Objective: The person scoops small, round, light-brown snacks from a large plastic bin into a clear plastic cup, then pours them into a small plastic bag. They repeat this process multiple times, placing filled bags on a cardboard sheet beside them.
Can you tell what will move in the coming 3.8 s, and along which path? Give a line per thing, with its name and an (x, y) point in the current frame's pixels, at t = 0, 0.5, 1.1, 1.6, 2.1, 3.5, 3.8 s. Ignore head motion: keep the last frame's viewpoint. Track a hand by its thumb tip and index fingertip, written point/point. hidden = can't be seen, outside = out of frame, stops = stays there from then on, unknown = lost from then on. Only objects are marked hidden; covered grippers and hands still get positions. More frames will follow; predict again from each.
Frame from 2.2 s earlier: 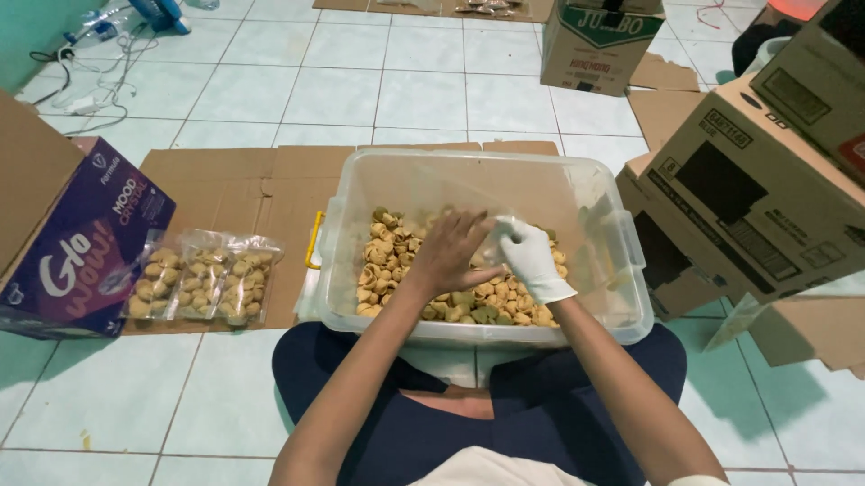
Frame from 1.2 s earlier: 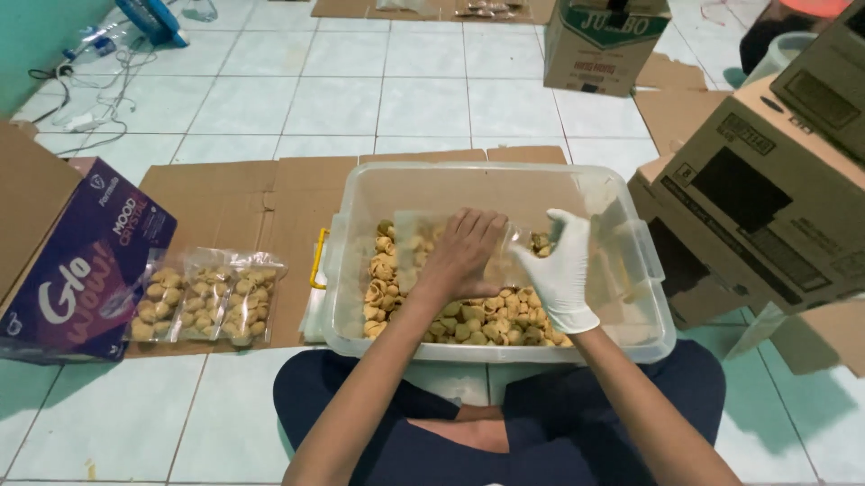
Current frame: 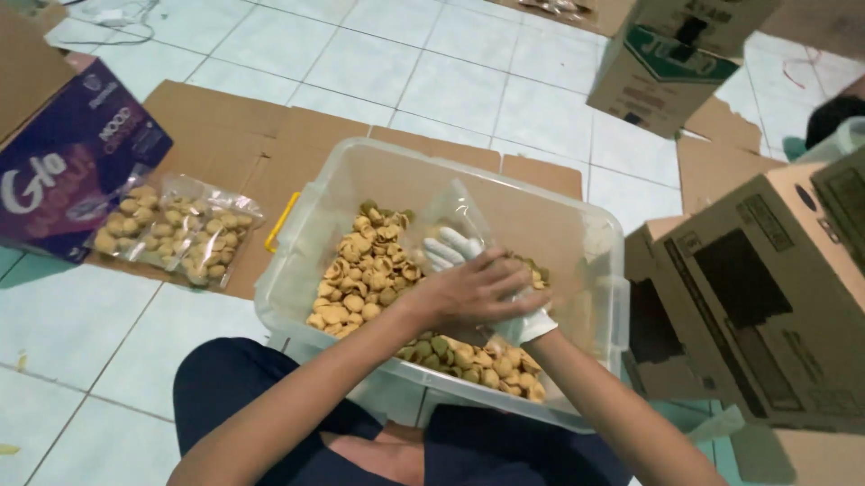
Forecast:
small clear plastic bag with snacks: (457, 236) (428, 278) (487, 294) (482, 290) (474, 287) (484, 285) (482, 287)
left hand: (500, 318)/(538, 293) (396, 221)/(401, 216) (468, 250)/(456, 219) (454, 245)/(450, 231) (438, 243)/(440, 235) (459, 241)/(456, 219) (469, 242)/(462, 216)
right hand: (501, 252)/(478, 238) (418, 259)/(398, 242) (450, 273)/(451, 248) (455, 274)/(456, 243) (445, 277)/(445, 248) (448, 263)/(460, 236) (453, 270)/(461, 238)

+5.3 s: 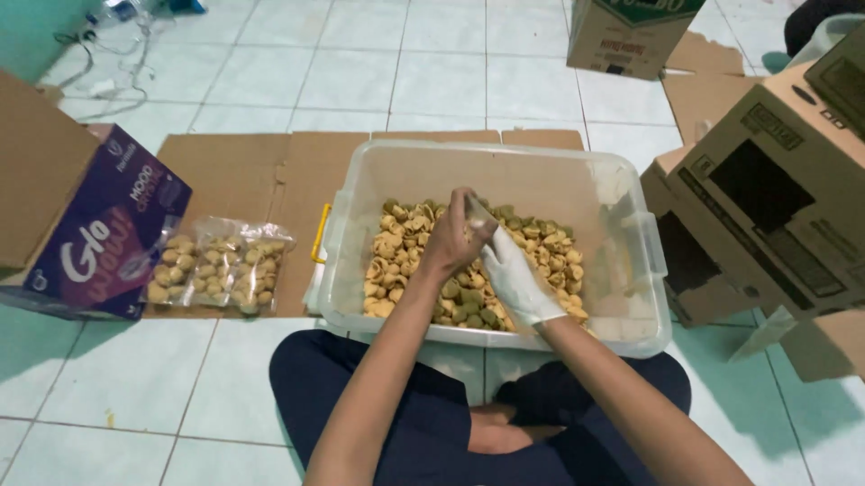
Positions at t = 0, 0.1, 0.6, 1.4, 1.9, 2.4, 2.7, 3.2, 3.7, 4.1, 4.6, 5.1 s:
small clear plastic bag with snacks: (503, 257) (504, 261) (504, 261) (509, 259) (508, 256) (492, 254) (484, 246) (471, 234) (483, 237) (492, 254) (479, 242) (497, 250)
left hand: (500, 224)/(476, 195) (500, 226)/(482, 201) (496, 231)/(486, 203) (502, 231)/(496, 193) (479, 201)/(489, 195) (492, 202)/(477, 207) (470, 192)/(453, 201) (438, 185)/(427, 203) (463, 181)/(426, 193) (482, 220)/(478, 169) (489, 288)/(527, 226) (490, 286)/(502, 217)
right hand: (477, 248)/(484, 214) (471, 249)/(480, 214) (472, 237)/(471, 214) (480, 241)/(480, 207) (479, 232)/(477, 205) (484, 238)/(469, 218) (468, 240)/(461, 224) (527, 261)/(508, 255) (493, 245)/(486, 221) (498, 244)/(489, 241) (527, 213)/(499, 236) (524, 277)/(527, 268)

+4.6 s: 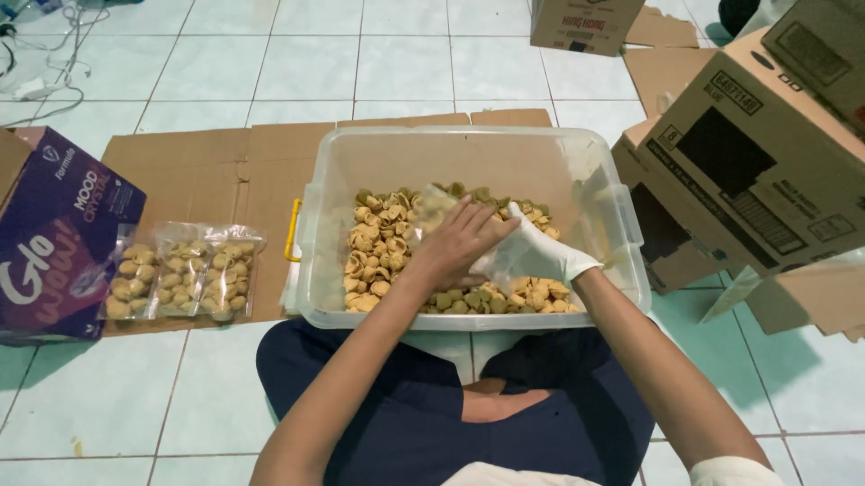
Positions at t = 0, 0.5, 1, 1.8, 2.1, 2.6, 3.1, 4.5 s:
small clear plastic bag with snacks: (466, 235) (487, 241) (491, 243) (483, 238) (483, 238) (478, 239) (481, 235) (478, 232)
left hand: (482, 281)/(516, 215) (482, 278)/(490, 208) (489, 279)/(494, 205) (491, 273)/(496, 199) (491, 270)/(489, 199) (482, 272)/(485, 192) (490, 273)/(490, 203) (490, 270)/(485, 195)
right hand: (512, 202)/(485, 227) (511, 266)/(514, 256) (509, 291)/(511, 284) (506, 250)/(506, 237) (526, 213)/(535, 186) (496, 237)/(498, 219) (496, 237)/(515, 233) (498, 238)/(491, 228)

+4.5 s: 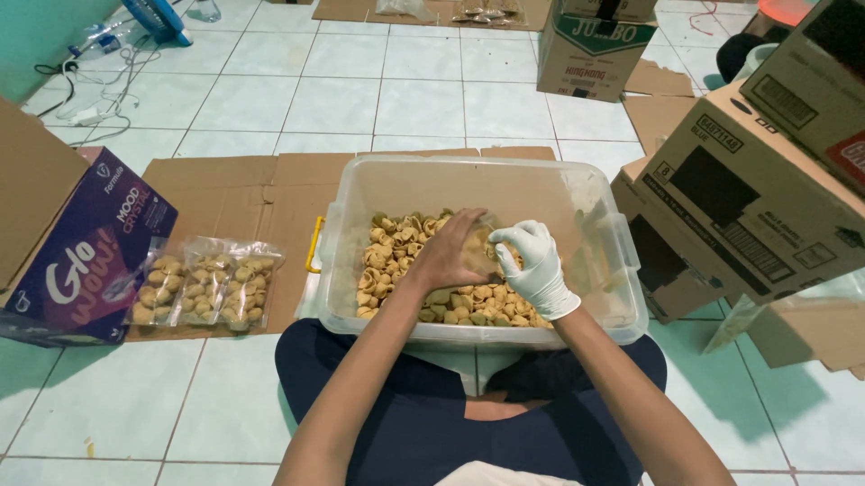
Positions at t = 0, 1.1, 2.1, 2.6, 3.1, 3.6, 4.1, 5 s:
right hand: (498, 249)/(492, 240) (527, 238)/(533, 219) (503, 288)/(503, 274) (512, 275)/(514, 271) (535, 203)/(533, 188) (505, 238)/(503, 232) (486, 251)/(481, 233) (489, 260)/(481, 229)

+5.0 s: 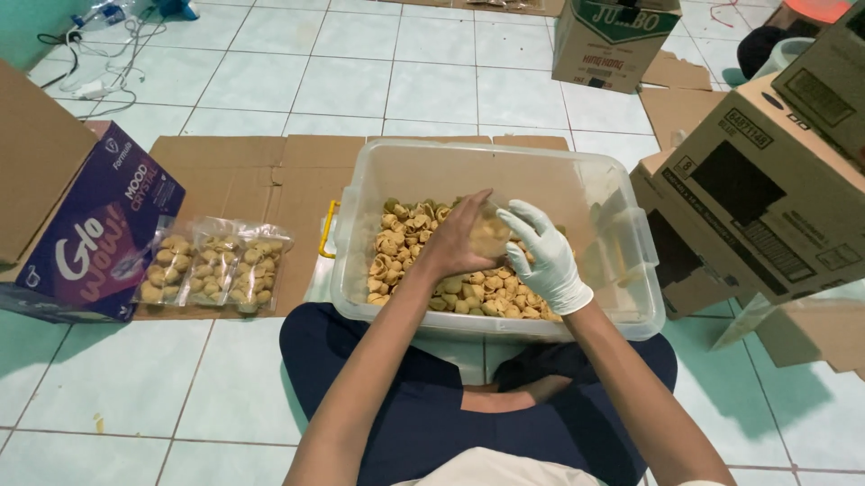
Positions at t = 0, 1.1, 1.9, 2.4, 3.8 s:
small clear plastic bag with snacks: (489, 229) (459, 238) (497, 213) (508, 212) (499, 199)
left hand: (497, 264)/(495, 191) (400, 173)/(439, 165) (513, 253)/(504, 172) (513, 250)/(520, 181) (515, 232)/(506, 160)
right hand: (509, 244)/(501, 211) (543, 220)/(546, 185) (536, 232)/(535, 229) (497, 238)/(501, 218) (511, 182)/(532, 175)

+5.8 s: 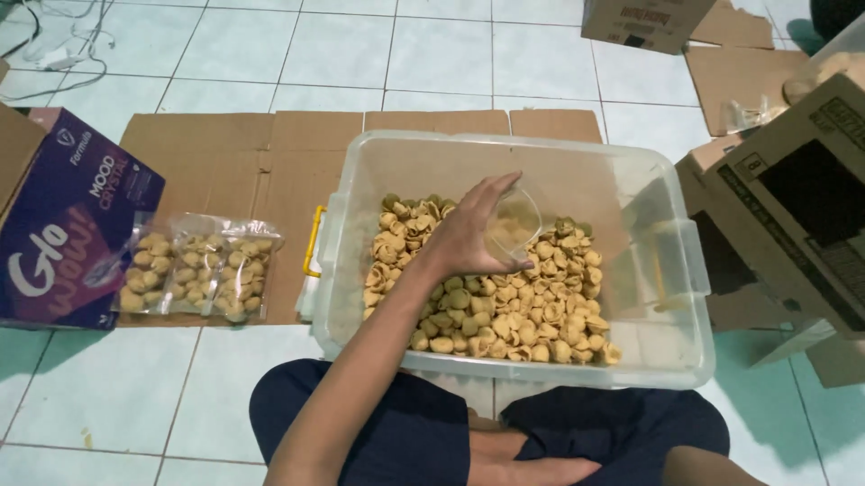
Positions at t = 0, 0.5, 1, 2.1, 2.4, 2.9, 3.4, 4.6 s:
small clear plastic bag with snacks: (512, 224) (509, 227) (512, 222) (504, 216) (506, 226) (494, 215) (498, 218) (502, 205)
left hand: (530, 267)/(524, 176) (529, 271)/(521, 180) (530, 263)/(522, 172) (521, 258)/(513, 166) (516, 270)/(518, 183) (516, 258)/(503, 170) (522, 259)/(505, 173) (521, 246)/(509, 162)

